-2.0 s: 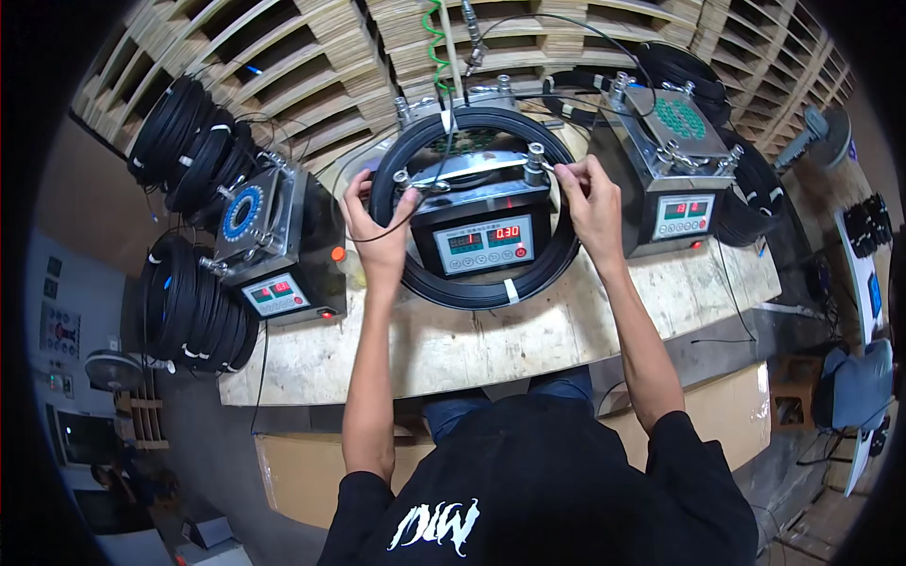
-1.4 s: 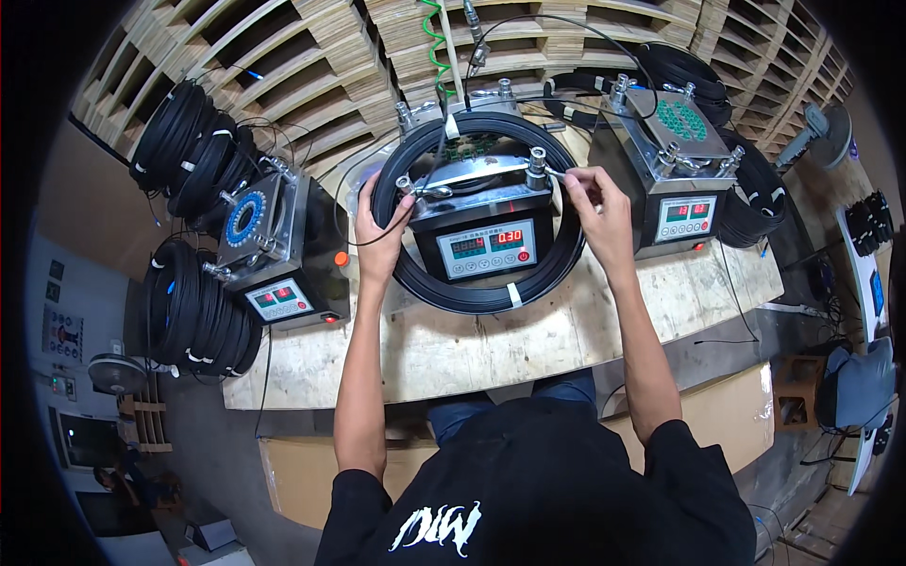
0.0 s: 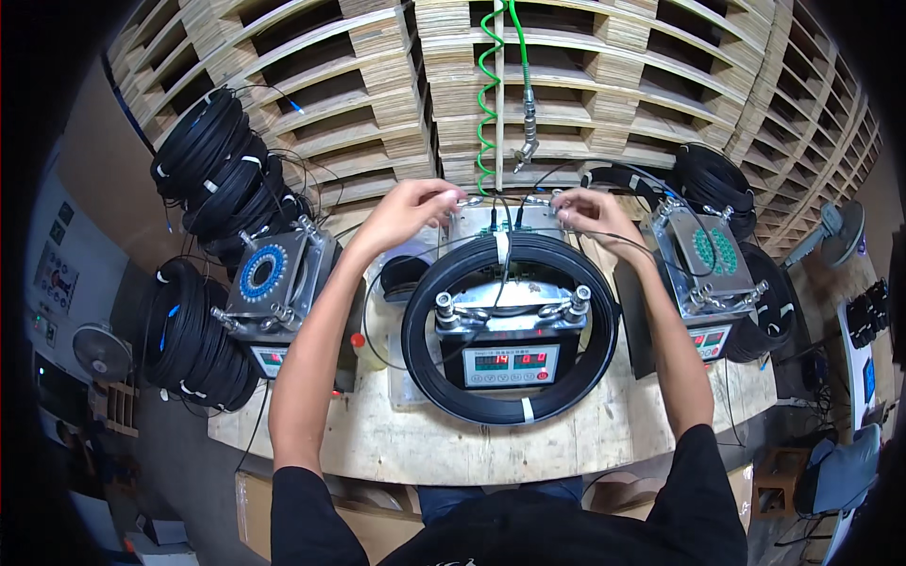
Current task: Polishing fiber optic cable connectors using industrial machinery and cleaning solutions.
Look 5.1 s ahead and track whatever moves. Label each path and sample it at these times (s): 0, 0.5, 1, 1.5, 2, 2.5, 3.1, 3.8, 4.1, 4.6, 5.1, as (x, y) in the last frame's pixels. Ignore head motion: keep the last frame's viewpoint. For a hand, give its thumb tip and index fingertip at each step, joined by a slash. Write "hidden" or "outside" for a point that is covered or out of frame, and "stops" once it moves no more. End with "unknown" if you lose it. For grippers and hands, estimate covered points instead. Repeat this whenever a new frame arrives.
coiled black fiber cable with blue connectors: (510, 328) (509, 328) (512, 328) (510, 328) (510, 328) (517, 342) (514, 332) (511, 318) (510, 316) (523, 346) (511, 453)
left hand: (454, 195)/(463, 198) (494, 214)/(496, 220) (499, 230)/(505, 215) (497, 226)/(497, 217) (429, 196)/(437, 194) (345, 297)/(336, 254) (383, 310)/(374, 288) (430, 317)/(415, 294) (438, 327)/(430, 308) (414, 378)/(374, 307) (445, 455)/(445, 454)
right hand: (561, 213)/(555, 206) (557, 186)/(544, 180) (527, 221)/(511, 210) (526, 220)/(522, 207) (570, 173)/(566, 168) (730, 218)/(707, 190) (642, 272)/(640, 248) (609, 281)/(607, 261) (582, 310)/(598, 264) (635, 350)/(632, 321) (576, 436)/(576, 437)

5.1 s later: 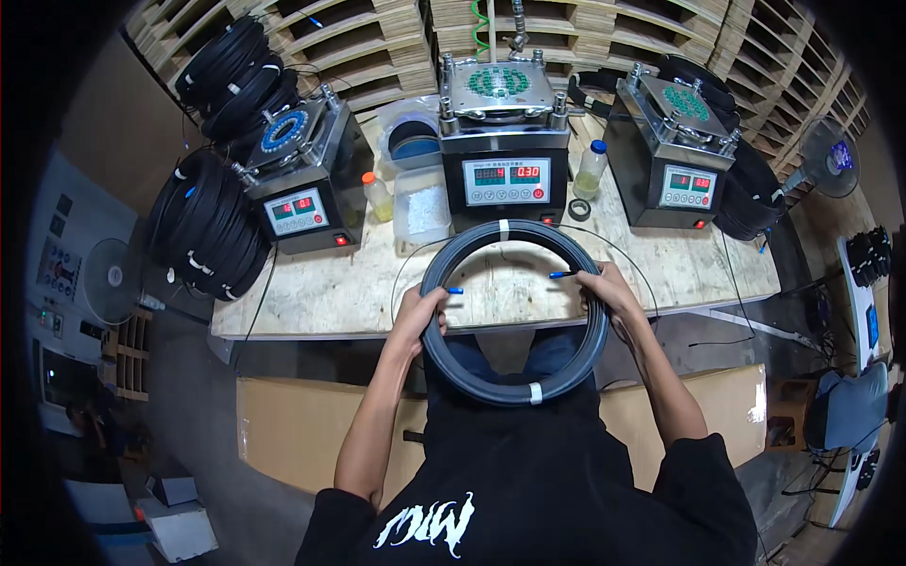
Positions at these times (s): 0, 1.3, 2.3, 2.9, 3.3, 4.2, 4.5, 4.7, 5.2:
square metal polishing plate with green holders: (498, 83) (498, 83) (498, 83) (498, 83) (498, 83) (498, 83) (496, 89) (500, 64) (464, 31)
left hand: (445, 294)/(446, 297) (448, 290)/(433, 284) (449, 288)/(429, 259) (443, 284)/(429, 259) (454, 268)/(447, 251) (445, 96)/(446, 93) (456, 102)/(448, 91) (469, 84)/(462, 72) (441, 72)/(438, 67)
right hand: (576, 276)/(577, 281) (551, 257)/(562, 253) (549, 257)/(560, 251) (546, 258)/(562, 251) (548, 252)/(558, 244) (562, 86)/(559, 97) (533, 89)/(537, 89) (541, 65)/(540, 66) (491, 14)/(489, 3)

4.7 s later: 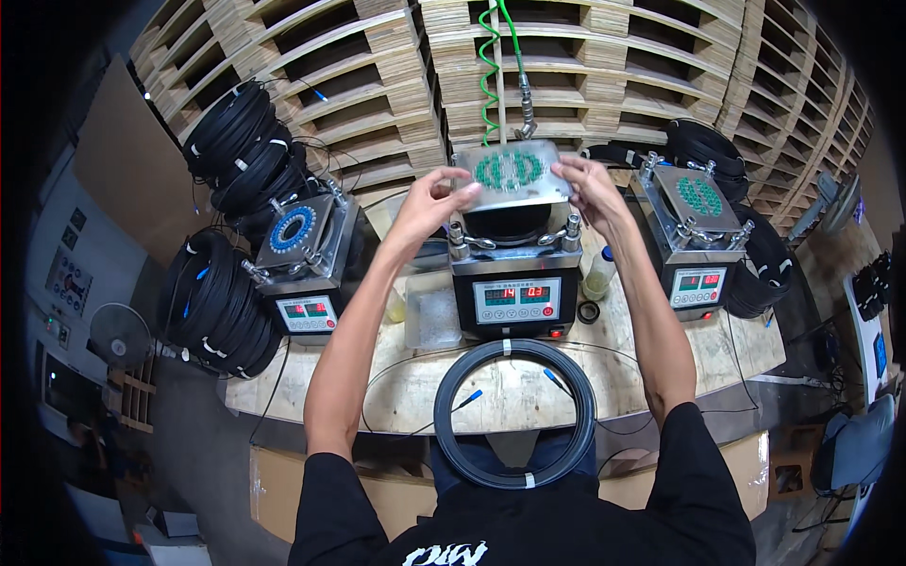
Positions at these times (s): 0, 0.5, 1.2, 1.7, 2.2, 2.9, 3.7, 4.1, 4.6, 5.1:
square metal polishing plate with green holders: (510, 171) (471, 135) (448, 148) stops
metal spray gun on green hose: (528, 122) (528, 122) (528, 122) (528, 122) (528, 122) (524, 116) (579, 170) (559, 182) (557, 186) (495, 143)
left hand: (477, 195)/(469, 176) (447, 178)/(444, 170) (446, 194)/(445, 199) (446, 191)/(447, 191) (442, 194)/(440, 199) (445, 198)/(445, 195) (435, 186)/(425, 188) stops
right hand: (551, 167)/(550, 162) (499, 110)/(496, 93) (490, 151)/(460, 113) (486, 147)/(453, 116) (502, 120)/(479, 107) (518, 123)/(528, 111) (555, 153)/(544, 137) (529, 176)/(526, 160) (538, 192)/(534, 180) (477, 151)/(472, 141)

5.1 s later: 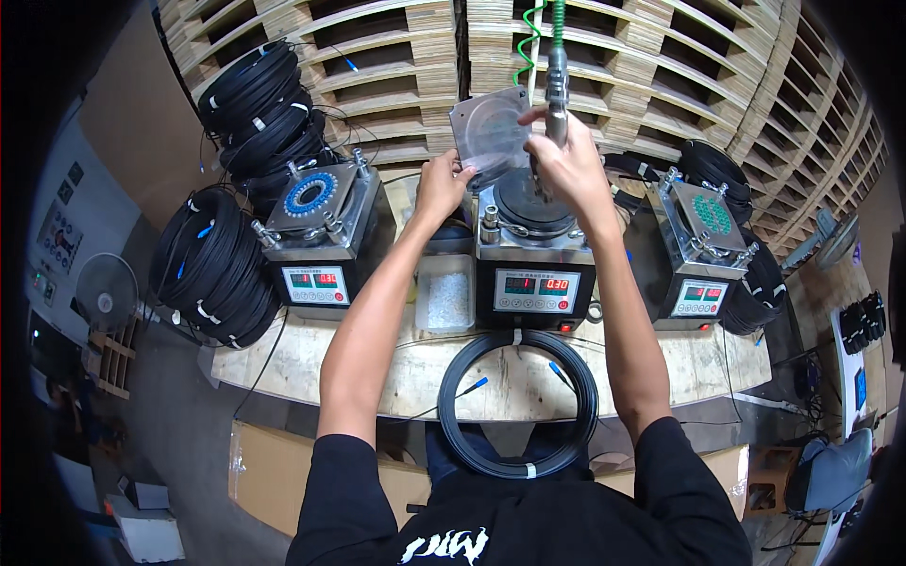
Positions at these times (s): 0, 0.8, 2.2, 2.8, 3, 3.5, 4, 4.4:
metal spray gun on green hose: (553, 136) (557, 115) (724, 232) (740, 212) (677, 174) (616, 155) (666, 206) (672, 211)
round black polishing pad: (529, 197) (529, 197) (545, 198) (522, 155) (510, 154) (515, 155) (543, 192) (542, 197)
left hand: (475, 169)/(462, 166) (476, 171)/(464, 165) (538, 222)/(543, 205) (512, 163)/(507, 152) (502, 171)/(495, 165) (505, 175)/(499, 165) (522, 203)/(532, 186) (517, 220)/(531, 201)
right hand: (534, 140)/(528, 130) (542, 106)/(535, 97) (672, 219)/(662, 207) (673, 176)/(661, 162) (602, 149)/(591, 139) (577, 144)/(576, 133) (628, 184)/(622, 171) (631, 187)/(623, 176)

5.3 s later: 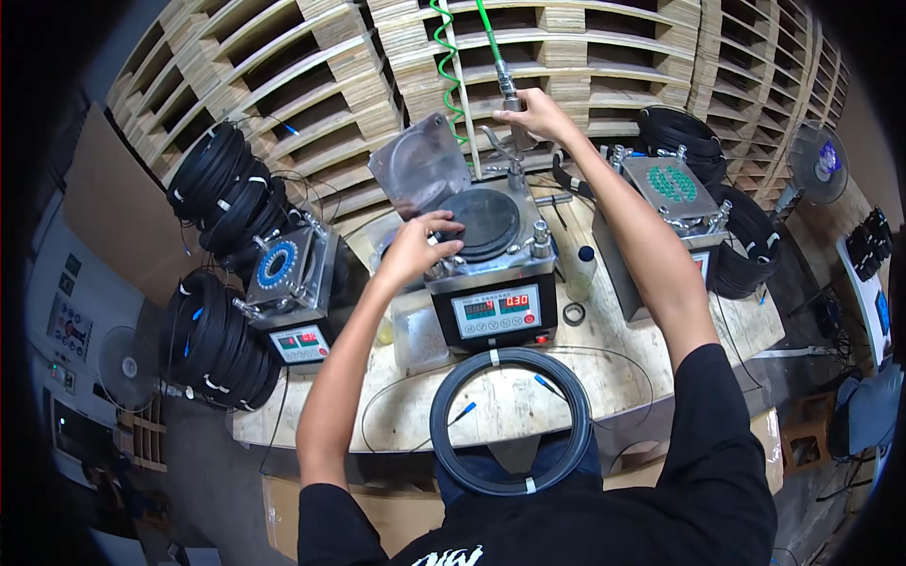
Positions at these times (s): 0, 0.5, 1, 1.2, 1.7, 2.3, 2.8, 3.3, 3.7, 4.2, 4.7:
metal spray gun on green hose: (515, 127) (490, 125) (496, 136) stops
clear bottle with blue cap: (580, 273) (580, 273) (580, 273) (580, 273) (579, 263) (510, 194) (468, 208) (492, 192) (466, 183) (520, 190) (602, 267)
left hand: (457, 249)/(458, 228) (460, 251)/(460, 234) (450, 251)/(452, 234) (451, 243)/(453, 229) (444, 239)/(442, 228) (420, 238)/(421, 224) (425, 241)/(411, 224) (425, 242)/(404, 223) (427, 239)/(403, 221) (427, 240)/(403, 220) (415, 241)/(398, 222)
right hand: (490, 116)/(510, 118) (475, 122)/(485, 110) (530, 143)/(533, 126) (587, 234)/(597, 209) (567, 276)/(585, 252) (548, 194)/(509, 167) (473, 180)/(469, 182) (514, 162)/(490, 167) (474, 160)/(461, 162) (541, 209)/(529, 168) (591, 273)/(611, 250)

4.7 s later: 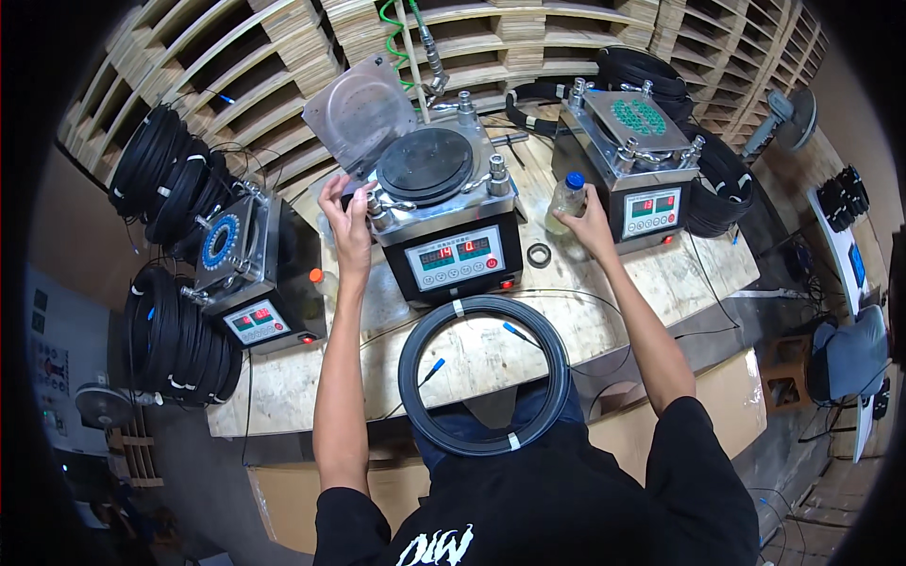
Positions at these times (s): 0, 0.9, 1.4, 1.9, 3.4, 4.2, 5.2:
square metal polishing plate with green holders: (361, 113) (361, 111) (377, 118) (401, 102) (429, 149) stops
left hand: (358, 191)/(339, 173) (361, 186)/(335, 170) (355, 165)/(369, 170) (364, 160)/(374, 153) (387, 182)/(380, 171) (365, 335)/(367, 330) (408, 395)/(414, 391)
right hand: (555, 211)/(575, 186) (372, 50)/(371, 50) (337, 79)/(354, 83) (423, 60)/(427, 50) (475, 132)/(475, 115) (559, 235)/(551, 231) (550, 343)/(562, 319)

